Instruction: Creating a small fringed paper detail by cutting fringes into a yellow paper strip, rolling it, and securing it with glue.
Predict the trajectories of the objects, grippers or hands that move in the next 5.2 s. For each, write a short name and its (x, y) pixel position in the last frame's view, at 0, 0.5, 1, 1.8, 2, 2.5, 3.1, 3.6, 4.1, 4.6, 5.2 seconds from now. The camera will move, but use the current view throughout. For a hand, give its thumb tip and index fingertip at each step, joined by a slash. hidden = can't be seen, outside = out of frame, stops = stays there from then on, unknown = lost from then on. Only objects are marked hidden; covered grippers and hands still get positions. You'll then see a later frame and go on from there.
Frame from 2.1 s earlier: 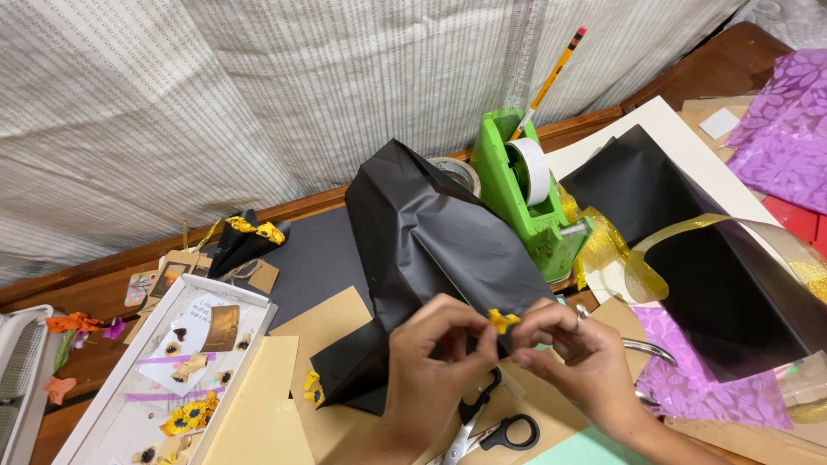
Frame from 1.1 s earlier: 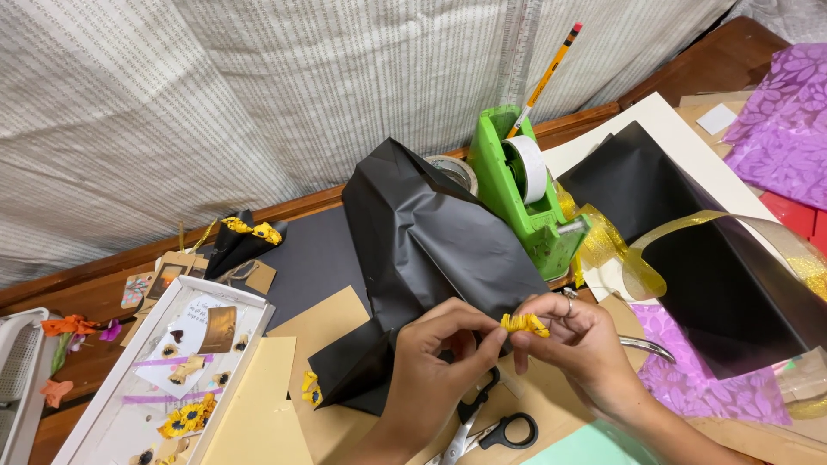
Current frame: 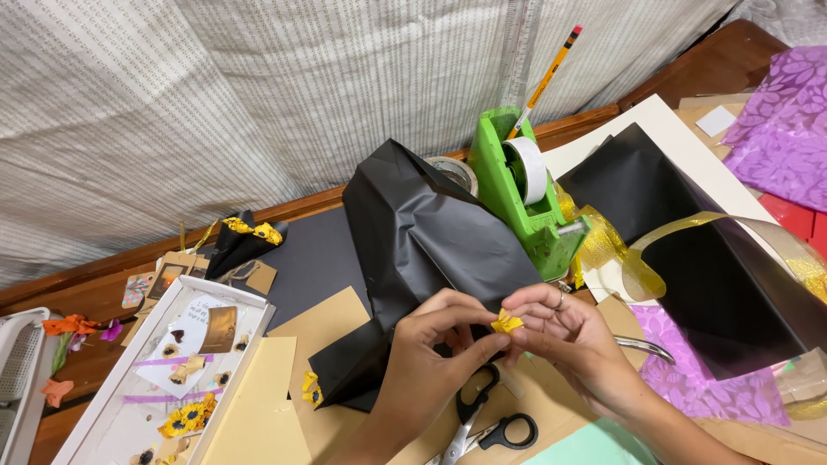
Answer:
yellow fringed paper strip: (507, 323) (506, 323) (500, 319) (498, 323) (499, 322) (493, 315) (514, 333) (504, 325) (497, 329) (500, 339) (460, 352)
left hand: (509, 340)/(502, 326) (500, 328)/(500, 328) (499, 328)/(498, 324) (496, 324)/(498, 324) (497, 324)/(499, 321) (481, 311)/(484, 309) (520, 351)/(490, 318) (510, 339)/(496, 328) (492, 343)/(506, 312) (483, 331)/(497, 324) (483, 357)/(456, 342)
right hand: (515, 334)/(504, 309) (507, 351)/(503, 313) (509, 331)/(497, 323) (505, 340)/(504, 321) (504, 343)/(495, 317) (503, 348)/(502, 319) (511, 336)/(502, 324) (513, 336)/(511, 328) (509, 335)/(504, 328) (506, 332)/(498, 325) (461, 345)/(463, 349)

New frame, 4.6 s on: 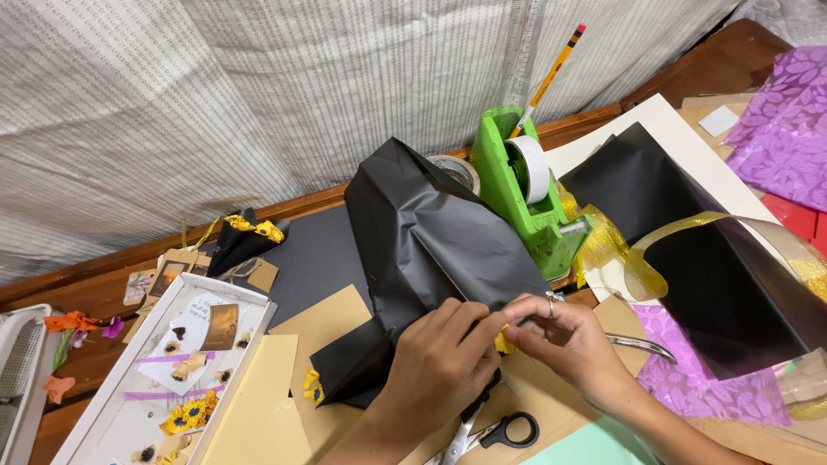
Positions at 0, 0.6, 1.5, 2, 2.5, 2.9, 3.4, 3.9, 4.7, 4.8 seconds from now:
yellow fringed paper strip: (501, 338) (463, 351) (419, 344) (405, 304) (393, 303) (404, 318) (408, 316) (421, 317) (427, 318) (427, 315)
left hand: (484, 330)/(499, 323) (485, 356)/(458, 341) (404, 337)/(402, 317) (390, 317)/(401, 268) (389, 305)/(392, 261) (395, 313)/(398, 268) (415, 324)/(397, 293) (405, 302)/(402, 287) (398, 313)/(400, 294) (397, 313)/(398, 292)
right hand: (508, 332)/(499, 324) (463, 344)/(465, 348) (412, 344)/(417, 344) (424, 306)/(423, 303) (403, 301)/(390, 288) (402, 305)/(396, 287) (404, 307)/(398, 299) (414, 312)/(407, 308) (425, 317)/(425, 312) (427, 314)/(426, 309)

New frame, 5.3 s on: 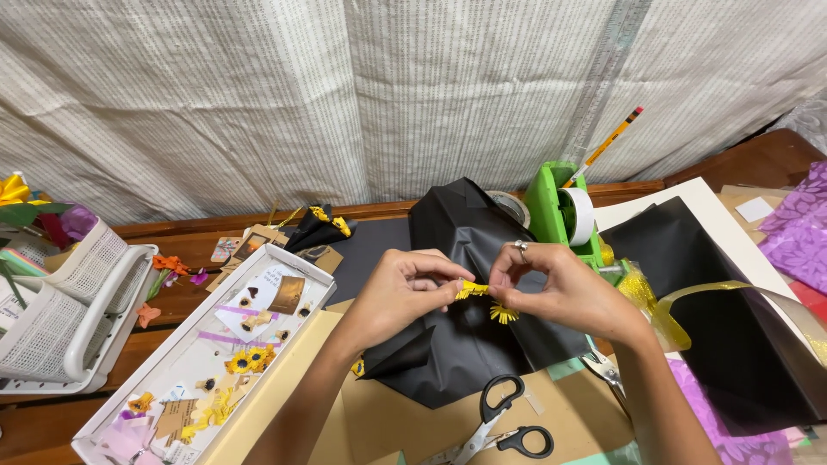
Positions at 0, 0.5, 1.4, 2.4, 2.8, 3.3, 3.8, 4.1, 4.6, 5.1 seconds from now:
yellow fringed paper strip: (487, 298) (485, 293) (488, 297) (494, 301) (489, 294) (488, 286) (492, 280) (490, 286) (500, 287) (494, 282)
left hand: (460, 293)/(472, 279) (467, 282)/(469, 259) (465, 282)/(475, 280) (476, 291)/(474, 277) (466, 283)/(466, 271) (461, 276)/(470, 272) (482, 291)/(475, 279) (474, 292)/(481, 279) (490, 299)/(489, 283) (476, 289)/(478, 266)
right hand: (491, 302)/(490, 297) (478, 283)/(473, 278) (490, 293)/(489, 290) (474, 291)/(470, 276) (480, 287)/(473, 282) (484, 282)/(481, 277) (486, 289)/(481, 284) (492, 298)/(491, 293) (496, 303)/(502, 295) (507, 289)/(510, 285)

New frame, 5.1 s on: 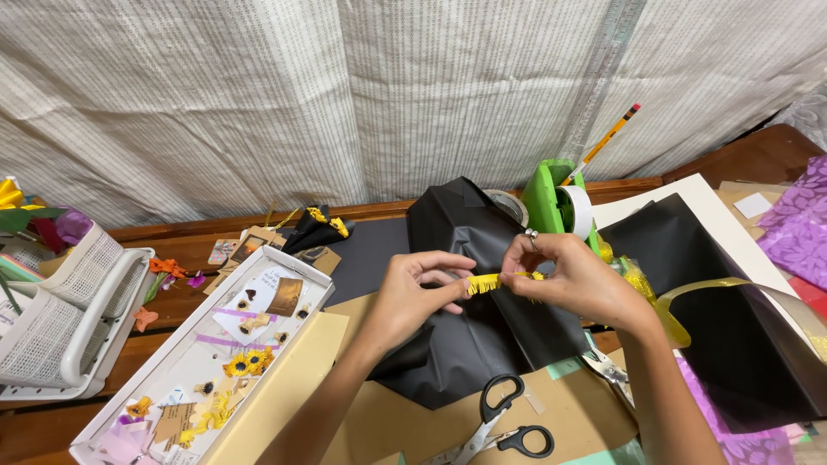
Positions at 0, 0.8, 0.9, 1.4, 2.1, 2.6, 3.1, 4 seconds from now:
yellow fringed paper strip: (491, 282) (476, 285) (475, 288) (483, 295) (494, 296) (484, 290) (501, 291) (497, 309)
left hand: (474, 289)/(475, 265) (476, 285)/(475, 262) (471, 280)/(470, 264) (478, 287)/(478, 281) (469, 285)/(475, 261) (486, 297)/(473, 276) (460, 278)/(469, 271) (273, 283)/(279, 285)
right hand: (504, 288)/(507, 284) (479, 285)/(479, 277) (479, 283)/(480, 276) (485, 288)/(487, 286) (488, 283)/(479, 278) (483, 287)/(478, 283) (496, 283)/(490, 279) (485, 296)/(478, 290)

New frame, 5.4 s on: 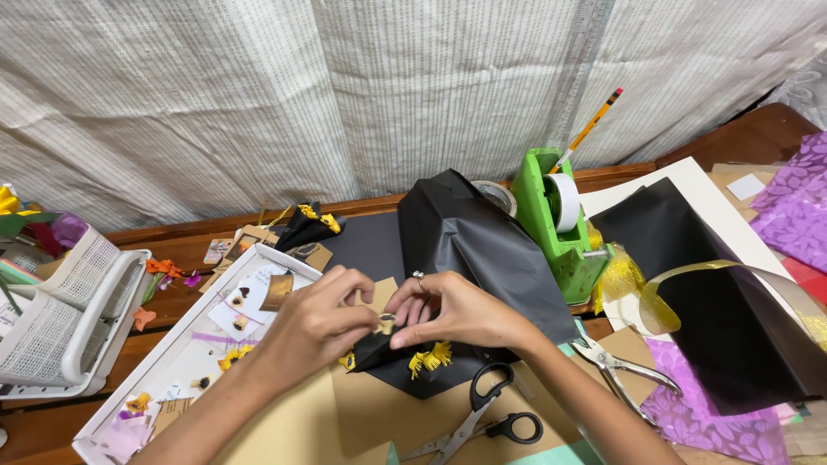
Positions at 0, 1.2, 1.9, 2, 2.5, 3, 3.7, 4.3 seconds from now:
beige fringed paper strip: (384, 323) (455, 241) (462, 226) (457, 227) (445, 237) (437, 241) (439, 240) (439, 222)
small black rolled paper flower center: hidden hidden (486, 228) (483, 227) (475, 229) (474, 235) (485, 236) (491, 212)
left hand: (371, 319)/(368, 328) (453, 256)/(452, 242) (461, 240)/(462, 238) (457, 240)/(456, 238) (460, 247)/(446, 232) (458, 246)/(457, 239) (452, 251)/(451, 243) (432, 238)/(430, 232)
right hand: (393, 349)/(389, 317) (464, 251)/(464, 220) (473, 241)/(476, 208) (473, 241)/(474, 208) (471, 247)/(469, 209) (462, 252)/(469, 214) (467, 252)/(468, 225) (488, 224)/(486, 200)

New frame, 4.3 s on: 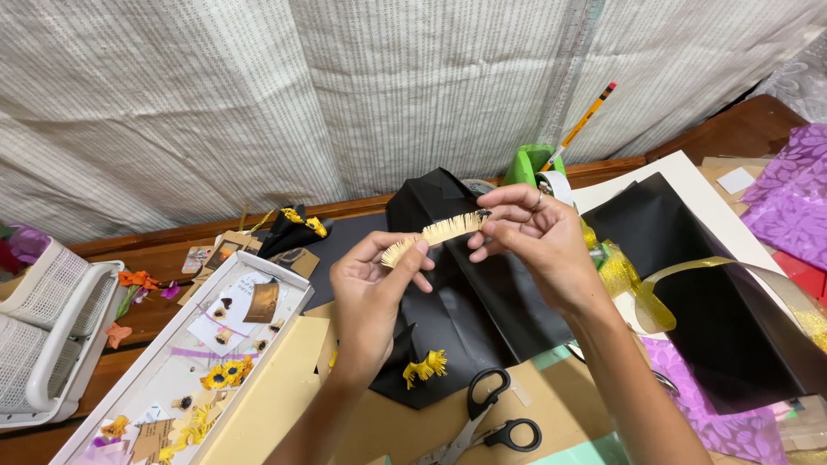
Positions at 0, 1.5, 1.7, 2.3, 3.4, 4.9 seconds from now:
yellow fringed paper strip: (425, 368) (425, 368) (425, 368) (425, 368) (428, 377) (463, 247)
beige fringed paper strip: (433, 234) (431, 254) (427, 250) (331, 208) (171, 378) (171, 378)
small black rolled paper flower center: (485, 214) (472, 238) (474, 228) (452, 236) (444, 249) (541, 227)
left hand: (423, 244)/(421, 237) (456, 255)/(453, 253) (447, 249)/(445, 250) (339, 210)/(329, 204) (429, 358)/(431, 354) (462, 265)/(460, 260)
right hand: (482, 227)/(479, 201) (463, 254)/(464, 243) (471, 242)/(469, 230) (459, 251)/(447, 228) (450, 253)/(446, 249) (541, 240)/(533, 223)

